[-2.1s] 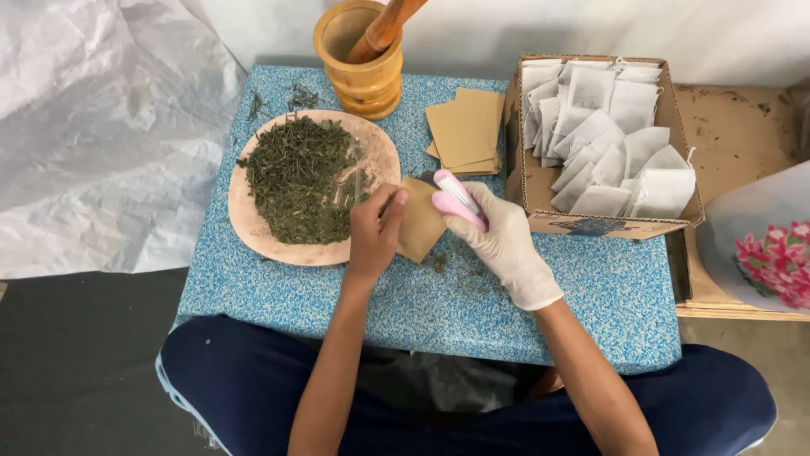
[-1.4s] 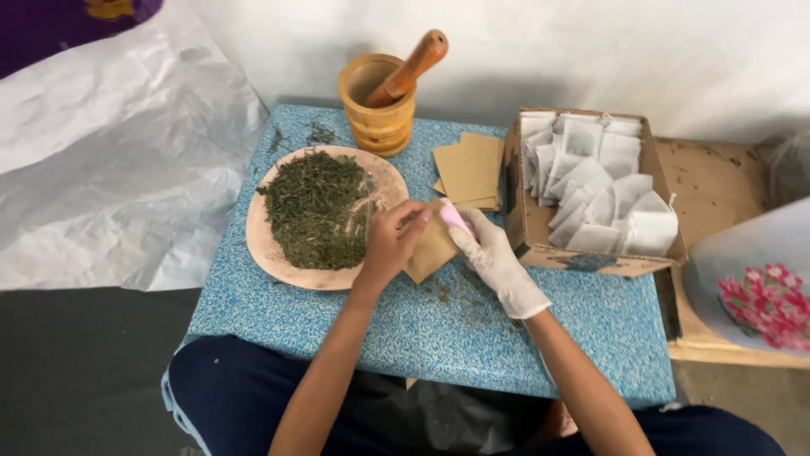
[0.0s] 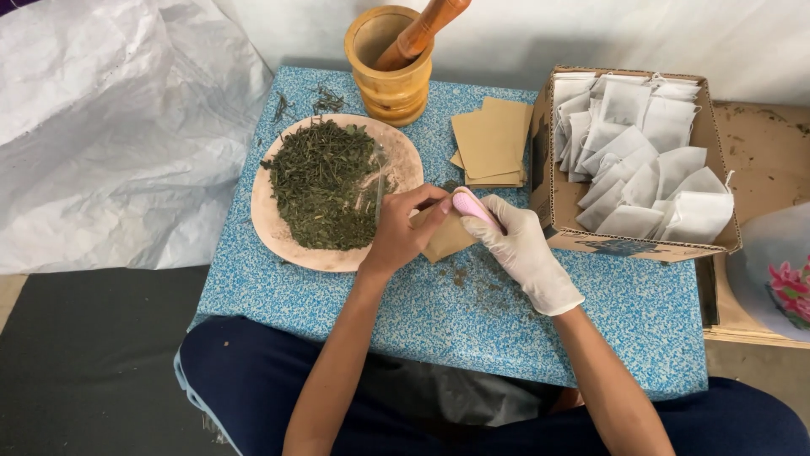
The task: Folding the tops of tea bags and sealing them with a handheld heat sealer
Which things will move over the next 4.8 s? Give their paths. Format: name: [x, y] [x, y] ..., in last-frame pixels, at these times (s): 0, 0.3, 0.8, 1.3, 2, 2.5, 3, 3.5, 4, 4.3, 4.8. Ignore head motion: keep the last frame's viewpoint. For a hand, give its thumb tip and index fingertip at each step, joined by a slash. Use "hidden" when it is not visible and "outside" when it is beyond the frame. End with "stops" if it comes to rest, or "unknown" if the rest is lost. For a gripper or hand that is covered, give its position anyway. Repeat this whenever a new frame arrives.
brown kraft paper pouch: [445, 232] [444, 231] [443, 229] [441, 227] [437, 224] [434, 222] [432, 220] [429, 217] [425, 214] stops
left hand: [450, 200]/[455, 207] [448, 195]/[454, 206] [446, 196]/[444, 209] [442, 196]/[437, 209] [436, 193]/[431, 205] [434, 191]/[431, 204] [431, 189]/[428, 202] [425, 186]/[423, 200] [416, 182]/[417, 196] [415, 183]/[415, 195] [408, 179]/[404, 194]

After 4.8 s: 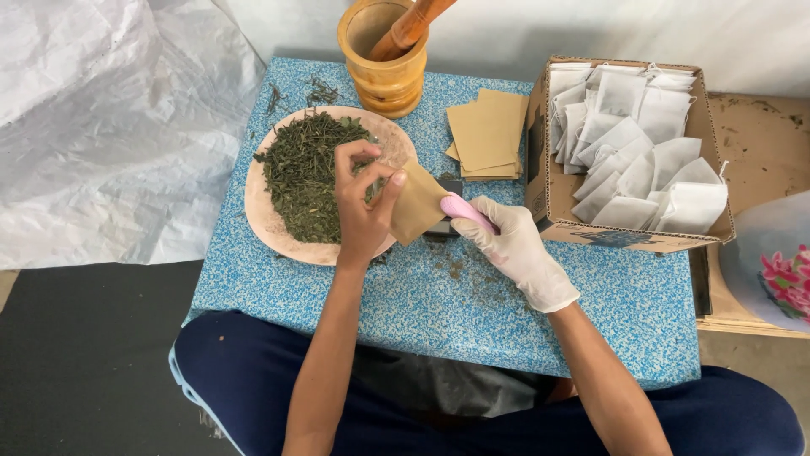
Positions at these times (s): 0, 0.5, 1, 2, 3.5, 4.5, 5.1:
brown kraft paper pouch: [416, 204] [414, 202] [416, 200] [416, 196] [446, 225] stops
pink handheld heat sealer: [464, 212] [466, 212] [469, 213] [486, 194] [474, 201] stops
left hand: [404, 170]/[400, 185] [401, 166]/[397, 180] [403, 164]/[398, 179] [390, 170]/[397, 189] [442, 191]/[449, 196] stops
right hand: [451, 222]/[459, 224] [453, 223]/[460, 224] [456, 225]/[466, 224] [468, 212]/[474, 194] [454, 222]/[465, 196] [448, 227]/[460, 208] [453, 226]/[464, 206]

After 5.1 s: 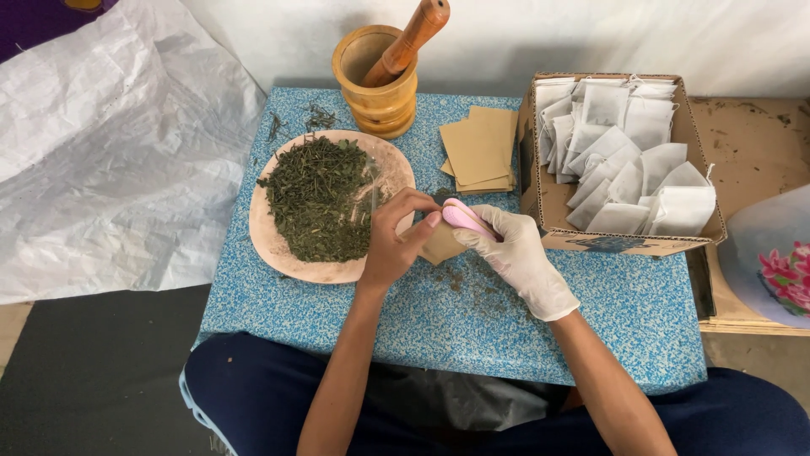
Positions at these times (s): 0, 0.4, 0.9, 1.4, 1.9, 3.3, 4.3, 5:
brown kraft paper pouch: [442, 238] [441, 239] [439, 241] [438, 240] [437, 237] [427, 230] [419, 225] [413, 222]
left hand: [439, 210]/[445, 212] [441, 213]/[448, 217] [440, 212]/[439, 221] [438, 209]/[438, 216] [437, 207]/[436, 215] [423, 202]/[419, 214] [407, 199]/[407, 210] [399, 194]/[400, 207]

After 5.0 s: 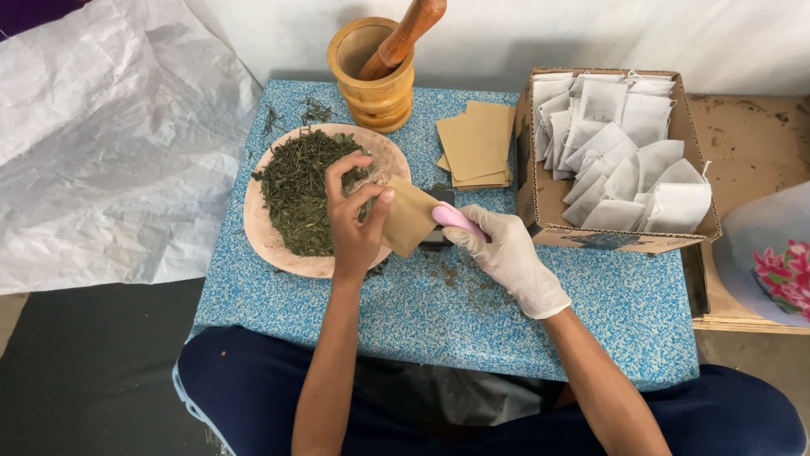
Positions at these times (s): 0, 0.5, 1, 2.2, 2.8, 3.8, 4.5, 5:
brown kraft paper pouch: [406, 217] [401, 217] [384, 208] [422, 248] [424, 249] [437, 243] stops
pink handheld heat sealer: [457, 220] [453, 223] [466, 206] [477, 218] [474, 218] [482, 210] stops
left hand: [392, 188]/[393, 201] [382, 186]/[385, 199] [360, 184]/[372, 193] [419, 217]/[431, 214] [428, 215]/[427, 211] [427, 210]/[426, 207] [427, 210]/[429, 207] [430, 213]/[426, 214]
right hand: [440, 232]/[448, 227] [440, 235]/[447, 230] [470, 213]/[454, 221] [456, 238]/[463, 221] [452, 238]/[460, 223] [458, 230]/[465, 210] stops

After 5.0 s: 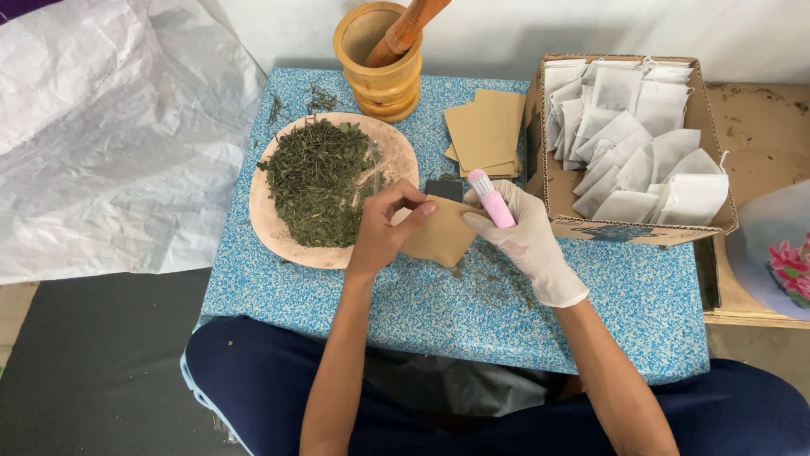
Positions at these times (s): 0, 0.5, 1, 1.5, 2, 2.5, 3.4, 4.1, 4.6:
pink handheld heat sealer: [491, 199] [497, 197] [491, 197] [469, 213] [470, 212] [469, 214] [468, 216] [469, 219] [463, 221]
left hand: [436, 205]/[432, 206] [416, 192]/[421, 195] [441, 207]/[439, 214] [450, 214]/[446, 220] [446, 211]/[444, 215] [449, 214]/[446, 218] [449, 219]/[445, 221] [448, 219]/[448, 220] [456, 230]/[452, 205]
right hand: [465, 222]/[470, 199] [469, 219]/[476, 199] [461, 221]/[474, 184] [441, 233]/[453, 193] [446, 237]/[464, 205] [444, 235]/[462, 210] [443, 237]/[459, 215] stops

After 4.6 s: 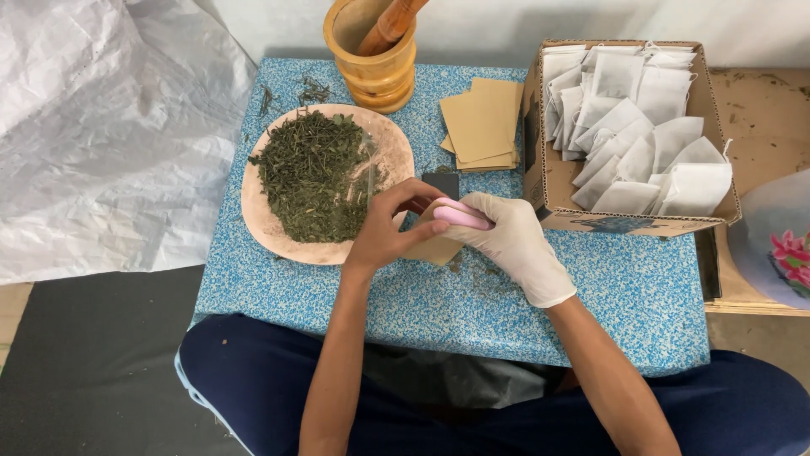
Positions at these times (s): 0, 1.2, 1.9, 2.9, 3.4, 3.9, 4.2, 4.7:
brown kraft paper pouch: [434, 239] [434, 242] [432, 235] [433, 227] [432, 224] [429, 221] [426, 220] [423, 216]
left hand: [451, 225]/[447, 199] [451, 217]/[447, 206] [440, 205]/[440, 197] [432, 190]/[427, 198] [431, 185]/[424, 194] [423, 183]/[420, 194] [420, 182]/[416, 192] [416, 179]/[410, 188]
right hand: [441, 235]/[456, 213] [442, 226]/[452, 213] [441, 222]/[455, 211] stops

